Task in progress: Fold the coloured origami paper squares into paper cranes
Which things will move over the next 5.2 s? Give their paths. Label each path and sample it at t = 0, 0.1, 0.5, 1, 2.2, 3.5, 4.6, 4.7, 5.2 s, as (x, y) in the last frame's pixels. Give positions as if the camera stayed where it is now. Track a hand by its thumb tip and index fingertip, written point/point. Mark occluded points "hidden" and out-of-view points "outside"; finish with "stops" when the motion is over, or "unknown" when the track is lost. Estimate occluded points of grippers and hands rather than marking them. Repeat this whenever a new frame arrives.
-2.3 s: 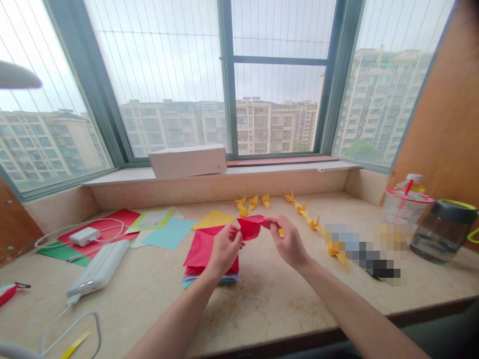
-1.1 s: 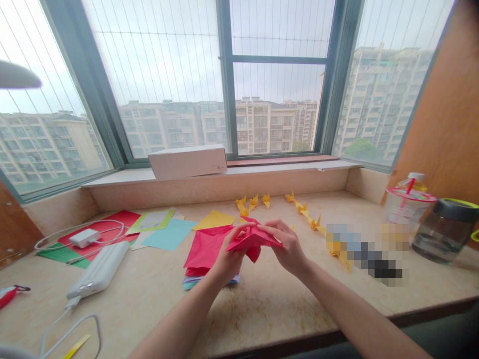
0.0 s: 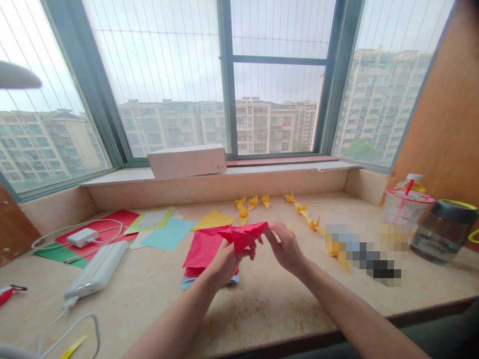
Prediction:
red origami paper: (244, 234) (246, 228) (256, 226) (253, 229) (251, 233) (250, 234) (252, 225) (253, 226) (250, 231)
left hand: (251, 238)/(255, 237) (244, 231)/(251, 234) (255, 233)/(248, 223) (251, 234)/(247, 226) (245, 238)/(256, 230) (250, 241)/(254, 237) (248, 232)/(246, 221) (250, 235)/(249, 226) (248, 230)/(253, 229)
right hand: (267, 231)/(260, 235) (268, 229)/(262, 233) (262, 232)/(258, 238) (260, 235)/(260, 221) (256, 246)/(243, 238) (259, 244)/(250, 247) (255, 237)/(256, 227) (254, 238)/(257, 227) (261, 238)/(257, 231)

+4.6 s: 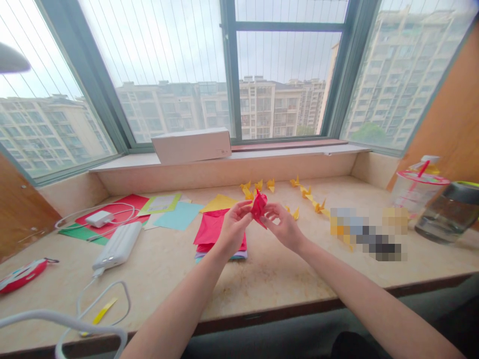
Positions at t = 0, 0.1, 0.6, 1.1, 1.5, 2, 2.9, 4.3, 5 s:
red origami paper: (258, 206) (260, 207) (257, 212) (260, 203) (256, 211) (262, 205) (253, 205) (226, 222) (228, 224)
left hand: (255, 213)/(252, 203) (257, 216)/(255, 207) (255, 211)/(259, 210) (260, 215)/(260, 212) (262, 216)/(260, 214) (257, 213)/(254, 204) (233, 221)/(239, 217) (234, 231)/(237, 222) (241, 240)/(244, 223)
right hand: (261, 217)/(262, 209) (260, 219)/(263, 208) (267, 218)/(263, 212) (278, 202)/(276, 201) (274, 209)/(271, 209) (279, 202)/(283, 200) (270, 211)/(270, 212) (255, 247)/(249, 250) (257, 245)/(252, 249)

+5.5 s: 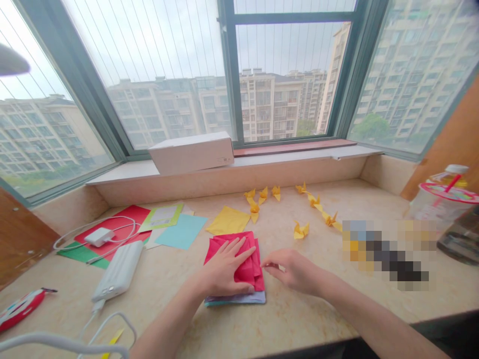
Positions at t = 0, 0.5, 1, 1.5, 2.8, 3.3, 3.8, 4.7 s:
red origami paper: (237, 261) (235, 255) (236, 260) (238, 266) (247, 262) stops
creased yellow paper square: (228, 221) (228, 221) (228, 221) (228, 221) (210, 258) (224, 269) (223, 265) (220, 258)
left hand: (253, 294)/(256, 249) (241, 248)/(239, 228) (243, 250)/(240, 238) (249, 259)/(241, 240) (224, 330)/(234, 329) (214, 278)/(226, 263) unknown
right hand: (268, 270)/(263, 275) (262, 296)/(256, 275) (263, 304)/(256, 285) (259, 244)/(250, 239) (226, 262)/(218, 252) (236, 279)/(227, 260) (286, 220)/(283, 215) (303, 229)/(295, 222)

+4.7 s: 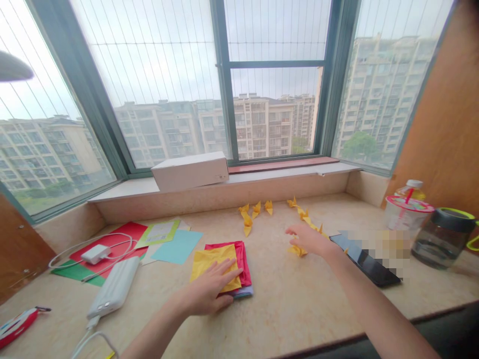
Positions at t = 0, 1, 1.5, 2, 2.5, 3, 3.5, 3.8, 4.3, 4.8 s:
creased yellow paper square: (215, 268) (223, 278) stops
yellow paper crane: (297, 249) (250, 245) (250, 245) (252, 246) (252, 245) (251, 245) (254, 242) (249, 245) stops
left hand: (230, 301)/(244, 272) (253, 248)/(253, 248) (253, 249)/(251, 248) (253, 246)/(250, 251) (250, 245)/(248, 244) (249, 246)/(248, 246) (249, 245)/(250, 252) (255, 249)/(250, 243) (252, 248)/(249, 241) (250, 248)/(249, 241)
right hand: (293, 241)/(286, 235) (253, 251)/(249, 240) (254, 250)/(252, 245) (254, 250)/(254, 255) (257, 244)/(254, 246) (258, 247)/(253, 247) (262, 241)/(258, 242) (258, 247)/(254, 247) (259, 247)/(252, 238) (258, 245)/(252, 238)

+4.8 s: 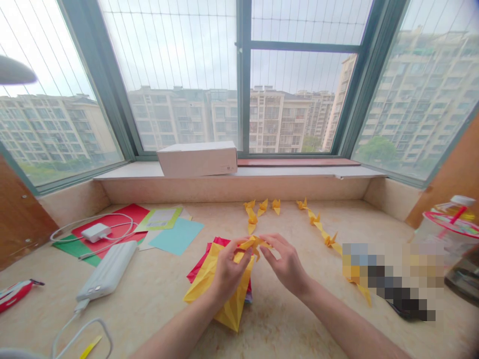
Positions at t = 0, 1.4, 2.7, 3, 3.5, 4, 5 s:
left hand: (253, 250)/(253, 242) (256, 250)/(257, 241) (253, 243)/(252, 242) (263, 254)/(262, 248) (260, 254)/(259, 247) (255, 248)/(254, 249) (257, 250)/(253, 248)
right hand: (264, 249)/(257, 239) (271, 236)/(265, 237) (268, 247)/(260, 244) (265, 244)/(262, 240) (266, 244)/(263, 245) (270, 248)/(267, 249) (262, 249)/(266, 227)

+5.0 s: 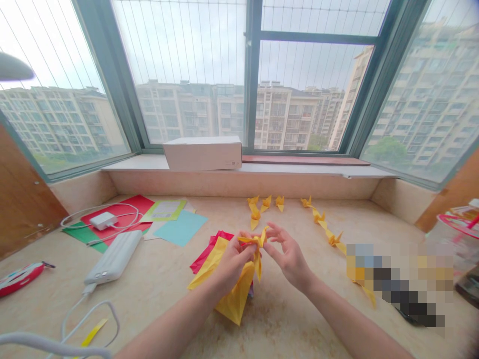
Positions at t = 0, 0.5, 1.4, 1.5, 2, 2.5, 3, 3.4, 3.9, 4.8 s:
left hand: (260, 244)/(255, 243) (260, 246)/(257, 243) (265, 249)/(257, 241) (264, 249)/(257, 241) (264, 255)/(259, 240) (259, 247)/(254, 235) (262, 251)/(258, 245) (261, 246)/(258, 243) stops
right hand: (265, 244)/(270, 222) (262, 249)/(258, 240) (266, 250)/(262, 247) (266, 251)/(261, 247) (271, 256)/(262, 258) (270, 253)/(264, 243) (270, 247)/(265, 247) (274, 243)/(271, 245) (273, 243)/(269, 243) (266, 243)/(262, 247)

